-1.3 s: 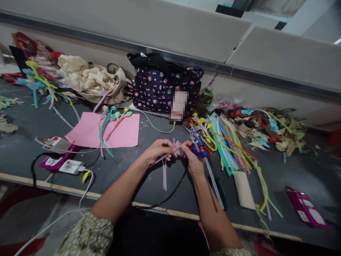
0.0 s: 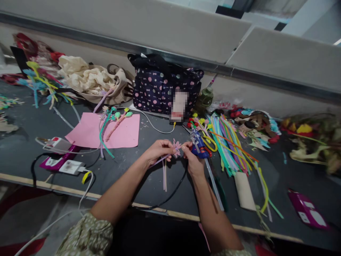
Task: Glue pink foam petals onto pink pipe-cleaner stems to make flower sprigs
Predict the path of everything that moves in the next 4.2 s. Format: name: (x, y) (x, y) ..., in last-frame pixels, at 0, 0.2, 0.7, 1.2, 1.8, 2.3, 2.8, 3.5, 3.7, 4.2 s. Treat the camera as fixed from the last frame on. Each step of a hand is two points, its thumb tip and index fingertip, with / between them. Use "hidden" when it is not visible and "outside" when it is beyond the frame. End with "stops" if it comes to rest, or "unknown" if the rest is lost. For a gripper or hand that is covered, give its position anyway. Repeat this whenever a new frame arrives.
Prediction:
blue hot glue gun: (198, 145) (198, 145) (198, 145) (198, 144) (199, 145) (200, 145) (187, 148) (184, 149) stops
pink pipe-cleaner flower sprig: (166, 156) (166, 155) (166, 155) (166, 155) (166, 155) (164, 145) stops
left hand: (178, 152)/(174, 151) (178, 152)/(174, 151) (178, 152)/(174, 151) (178, 152)/(174, 151) (179, 151)/(174, 151) (171, 140)/(169, 140) (168, 136)/(166, 136) stops
right hand: (183, 146)/(185, 147) (183, 146)/(185, 147) (183, 145)/(185, 147) (183, 145)/(186, 147) (184, 145)/(187, 145) (189, 145)/(185, 148) (179, 151)/(177, 153) (174, 152)/(173, 152) stops

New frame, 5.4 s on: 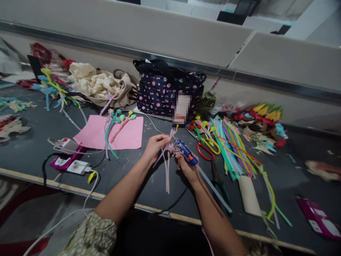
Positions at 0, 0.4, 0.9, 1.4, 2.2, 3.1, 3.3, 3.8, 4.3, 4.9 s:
blue hot glue gun: (185, 151) (186, 152) (186, 151) (169, 144) (118, 140) stops
pink pipe-cleaner flower sprig: (165, 146) (164, 146) (164, 146) (143, 134) (113, 155) (137, 157) (135, 159) (137, 161) (140, 161) (140, 160)
left hand: (172, 139)/(170, 140) (172, 138)/(170, 139) (171, 138)/(168, 139) (145, 121)/(145, 123) (117, 143)/(120, 145) (142, 151)/(142, 154) (142, 153)/(141, 155) (142, 160)/(143, 161) stops
right hand: (175, 155)/(176, 154) (175, 155)/(176, 154) (175, 154)/(177, 154) (163, 153)/(164, 148) (165, 142)/(164, 143) (163, 137)/(164, 134) (158, 141)/(159, 138) (152, 145)/(150, 148) (154, 146)/(151, 150) (154, 146)/(150, 152)

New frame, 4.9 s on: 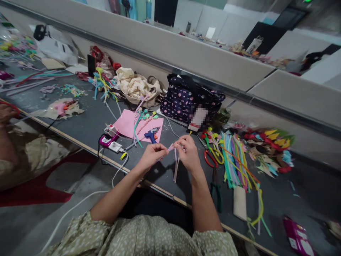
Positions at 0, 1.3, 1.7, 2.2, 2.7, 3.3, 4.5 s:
pink pipe-cleaner flower sprig: (166, 151) (168, 151) (168, 151) (169, 150) (171, 149) (174, 151) (179, 151)
left hand: (169, 152)/(168, 153) (170, 152)/(169, 153) (171, 152)/(169, 153) (171, 151)/(170, 152) (174, 151)/(171, 152) (177, 153)/(175, 154) (181, 152)/(179, 154)
right hand: (177, 144)/(173, 147) (178, 144)/(174, 147) (178, 144)/(175, 147) (179, 144)/(176, 147) (178, 146)/(178, 146) (182, 147)/(180, 149) (185, 148)/(185, 149)

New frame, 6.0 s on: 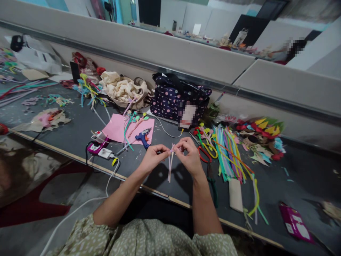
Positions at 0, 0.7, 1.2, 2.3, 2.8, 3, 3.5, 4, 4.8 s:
left hand: (172, 153)/(171, 154) (174, 153)/(172, 154) (174, 151)/(172, 152) (170, 152)/(171, 151) (168, 153)/(171, 152) (168, 154)/(171, 153) (170, 153)/(170, 152) (173, 151)/(170, 150) (177, 149)/(175, 148)
right hand: (176, 148)/(175, 150) (177, 148)/(176, 149) (187, 149)/(186, 152) (181, 155)/(180, 154) (179, 152)/(177, 154) (179, 152)/(177, 154) (182, 153)/(181, 155) (170, 157)/(169, 157) (180, 149)/(176, 149)

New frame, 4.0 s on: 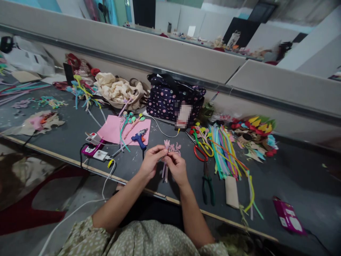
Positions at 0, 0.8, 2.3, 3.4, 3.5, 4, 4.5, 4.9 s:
pink pipe-cleaner flower sprig: (165, 155) (170, 156) (165, 147) (167, 143) (167, 144) (166, 148) (163, 147) (163, 148)
left hand: (168, 151)/(166, 150) (172, 148)/(171, 148) (170, 139)/(169, 139) (172, 134)/(171, 134) (173, 136)/(172, 135) (172, 140)/(171, 140) (169, 140)/(168, 140) (169, 140)/(167, 140)
right hand: (166, 157)/(164, 157) (176, 148)/(172, 149) (184, 147)/(182, 149) stops

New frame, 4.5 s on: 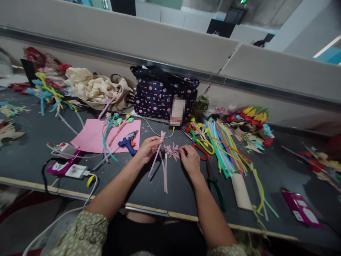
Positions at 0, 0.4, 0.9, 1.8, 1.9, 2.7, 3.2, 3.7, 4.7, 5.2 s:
blue hot glue gun: (128, 142) (128, 142) (128, 142) (128, 142) (128, 142) (128, 142) (129, 141) (149, 135) (185, 146) (187, 150)
pink pipe-cleaner flower sprig: (157, 151) (157, 152) (157, 151) (157, 152) (157, 151) (137, 138) (67, 150) outside (162, 150) (162, 148)
left hand: (164, 141)/(162, 141) (163, 141)/(162, 141) (164, 141)/(162, 141) (164, 141)/(161, 141) (164, 141)/(161, 141) (137, 127)/(135, 127) (56, 131)/(60, 132) outside (166, 140)/(165, 139) (165, 138)/(164, 139)
right hand: (181, 149)/(179, 151) (182, 148)/(179, 150) (182, 148)/(179, 151) (182, 149)/(180, 150) (181, 149)/(179, 150) (147, 156)/(146, 156) (123, 155)/(129, 142) (140, 145)/(140, 137) (175, 151)/(176, 152) (177, 153)/(178, 153)

